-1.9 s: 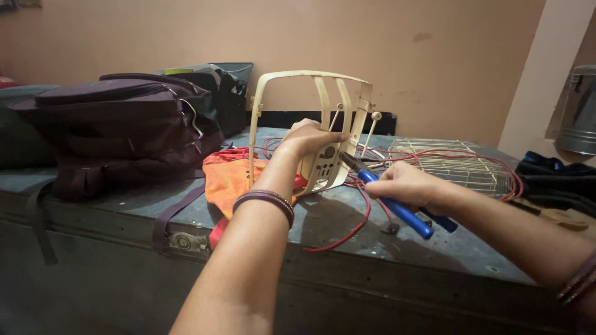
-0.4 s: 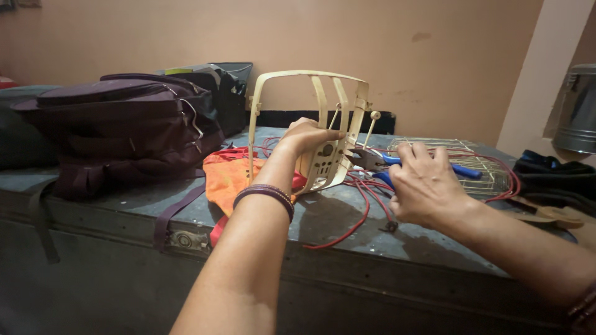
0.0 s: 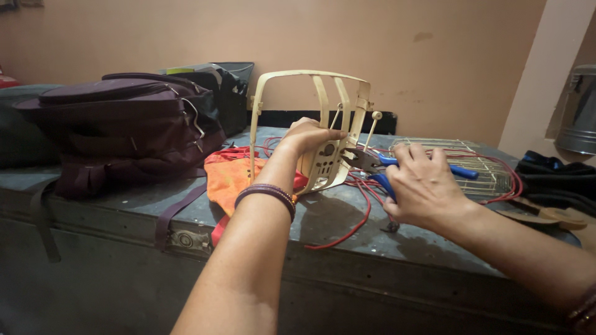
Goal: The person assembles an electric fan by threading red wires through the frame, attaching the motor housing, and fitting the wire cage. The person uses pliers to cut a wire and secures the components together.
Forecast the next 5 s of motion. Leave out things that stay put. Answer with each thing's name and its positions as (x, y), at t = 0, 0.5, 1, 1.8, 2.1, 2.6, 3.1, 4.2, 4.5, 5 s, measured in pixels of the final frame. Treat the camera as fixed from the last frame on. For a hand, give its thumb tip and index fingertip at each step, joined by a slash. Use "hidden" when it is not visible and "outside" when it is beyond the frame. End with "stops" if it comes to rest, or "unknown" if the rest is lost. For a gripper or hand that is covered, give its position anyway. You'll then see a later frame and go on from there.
blue-handled pliers: (402, 173) (401, 177) (396, 187) (393, 183) (439, 198) (465, 213) (450, 217) (456, 223) stops
left hand: (344, 136)/(331, 138) (343, 136)/(329, 137) (345, 137)/(328, 139) (345, 137)/(329, 138) (343, 136)/(329, 138) (345, 142)/(327, 140) (344, 142)/(328, 140) (348, 144)/(331, 140) (348, 148)/(333, 140) (350, 139)/(336, 138)
right hand: (389, 202)/(400, 178) (386, 203)/(399, 184) (381, 205)/(395, 192) (385, 194)/(401, 192) (428, 212)/(437, 207) (458, 225)/(468, 221) (442, 226)/(446, 214) (386, 181)/(397, 164) (333, 180)/(343, 151) (305, 181)/(319, 164)

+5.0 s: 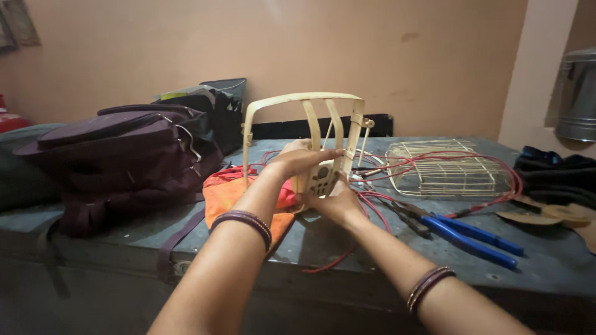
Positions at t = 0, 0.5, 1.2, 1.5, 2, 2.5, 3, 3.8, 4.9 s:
cream metal frame with motor housing: (308, 154) (313, 156) (324, 117) (316, 131) (296, 177) (288, 196) (276, 200) (262, 195) (263, 195)
left hand: (341, 155)/(328, 154) (342, 153)/(328, 154) (359, 94)/(344, 108) (316, 72)/(326, 97) (265, 131)/(293, 143) (256, 155)/(285, 165) (240, 162)/(278, 172) (214, 165)/(255, 167) (213, 166)/(247, 171)
right hand: (301, 201)/(314, 182) (304, 194)/(316, 177) (327, 157)/(341, 129) (341, 145)/(351, 107) (314, 174)/(311, 139) (299, 188)/(301, 159) (331, 158)/(328, 164) (379, 219)/(390, 219) (379, 191)/(375, 190)

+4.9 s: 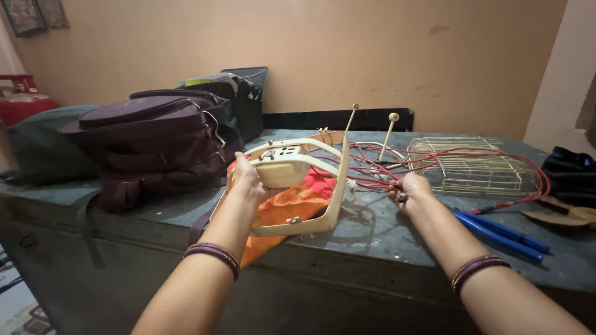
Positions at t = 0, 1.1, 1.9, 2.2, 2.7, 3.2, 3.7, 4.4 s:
cream metal frame with motor housing: (284, 181) (287, 180) (293, 191) (294, 195) stops
red wires: (391, 187) (379, 188) (361, 185) (360, 185) (359, 184) (358, 187) (355, 176) (334, 169)
left hand: (238, 150)/(269, 157) (239, 150)/(273, 154) (249, 156)/(284, 166) (252, 156)/(287, 167) (259, 156)/(294, 175) (280, 177)/(262, 195) (347, 185)/(332, 175) (311, 150)/(308, 150)
right hand: (398, 183)/(394, 182) (378, 191)/(376, 189) (356, 177)/(351, 178) (359, 181)/(350, 178) (356, 173)/(346, 175) (355, 178)/(349, 178) (352, 178)/(344, 174) (351, 184)/(344, 189)

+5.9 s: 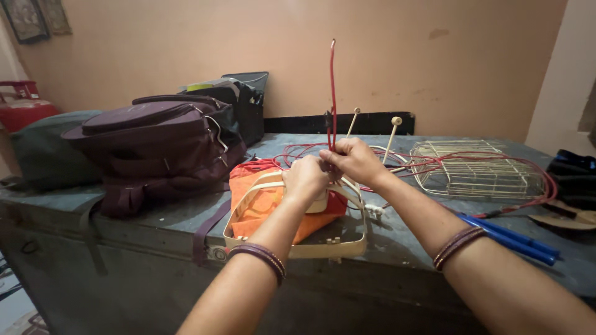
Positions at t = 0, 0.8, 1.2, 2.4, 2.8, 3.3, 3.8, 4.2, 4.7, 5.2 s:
cream metal frame with motor housing: (300, 208) (298, 204) (300, 199) (308, 187) (317, 195) (323, 208) (324, 208) (317, 189) (301, 200) (304, 205)
red wires: (332, 141) (329, 161) (319, 148) (319, 111) (335, 120) (357, 156) (363, 158) (348, 122) (372, 86) (363, 115)
left hand: (338, 173)/(326, 173) (337, 168)/(328, 168) (327, 151)/(324, 153) (323, 105)/(325, 102) (339, 108)/(341, 110) (361, 158)/(355, 154) (350, 178)/(346, 174) (331, 148)/(326, 144) (316, 157)/(316, 158) (335, 166)/(350, 153)
right hand: (322, 154)/(327, 163) (343, 177)/(345, 176) (343, 175)/(343, 172) (339, 148)/(345, 146) (352, 168)/(341, 156) (350, 180)/(360, 173) (357, 170)/(359, 173) (342, 129)/(345, 134) outside (344, 41)/(347, 17)

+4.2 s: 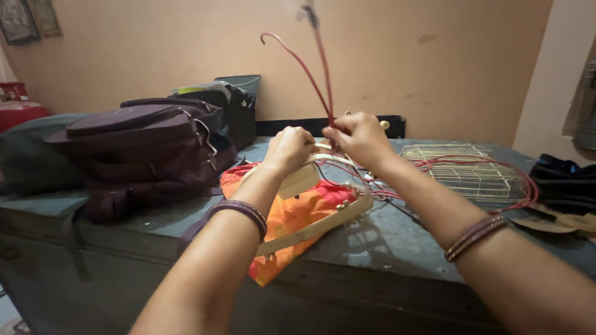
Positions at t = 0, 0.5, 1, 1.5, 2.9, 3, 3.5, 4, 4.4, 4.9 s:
cream metal frame with motor housing: (303, 191) (288, 202) (291, 207) (289, 206) (289, 206) (289, 206) (290, 204) (290, 203) (295, 203) (286, 203)
red wires: (332, 124) (354, 89) (348, 117) (290, 131) (302, 140) (302, 140) (319, 151) (359, 126) (318, 155) (312, 149)
left hand: (317, 150)/(313, 146) (303, 159)/(304, 160) (323, 168)/(337, 155) (295, 131)/(301, 138) (307, 133)/(310, 136) (306, 131)/(307, 136) (321, 171)/(308, 141) (308, 202)/(306, 168) (318, 174)/(315, 162) (330, 142)/(317, 159)
right hand: (326, 131)/(330, 136) outside (324, 43)/(328, 19) (317, 131)/(318, 112) (312, 154)/(311, 135) (310, 156)/(311, 140) (311, 157)/(315, 157) (351, 122)/(351, 127) (308, 154)/(305, 147) (331, 174)/(330, 163)

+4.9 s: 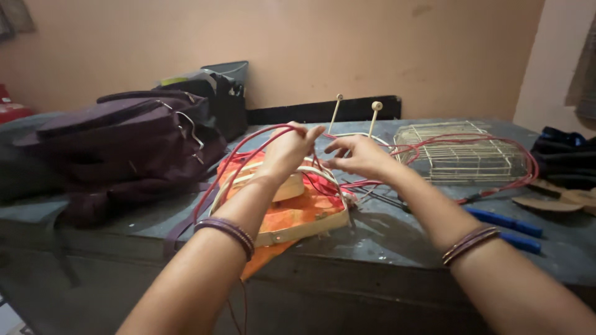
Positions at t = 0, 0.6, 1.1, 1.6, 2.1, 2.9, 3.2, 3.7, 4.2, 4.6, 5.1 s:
red wires: (305, 138) (327, 137) (308, 122) (310, 151) (311, 154) (308, 149) (302, 144) (298, 141) (280, 102) (283, 105) (288, 108)
left hand: (325, 129)/(312, 148) (324, 180)/(319, 156) (329, 155)/(323, 159) (324, 155)/(316, 162) (320, 158)/(316, 163) (317, 147)/(313, 156) (308, 135)/(307, 143) (293, 123)/(298, 132) (273, 74)/(279, 85) (267, 84)/(277, 89) (317, 150)/(308, 150)
right hand: (328, 163)/(327, 152) (322, 142)/(327, 140) (303, 126)/(306, 119) (396, 198)/(400, 190) (430, 203)/(426, 199) (383, 202)/(391, 194) (379, 196)/(375, 186) (383, 171)/(379, 170) (363, 181)/(350, 172) (302, 147)/(305, 148) (276, 108)/(280, 105)

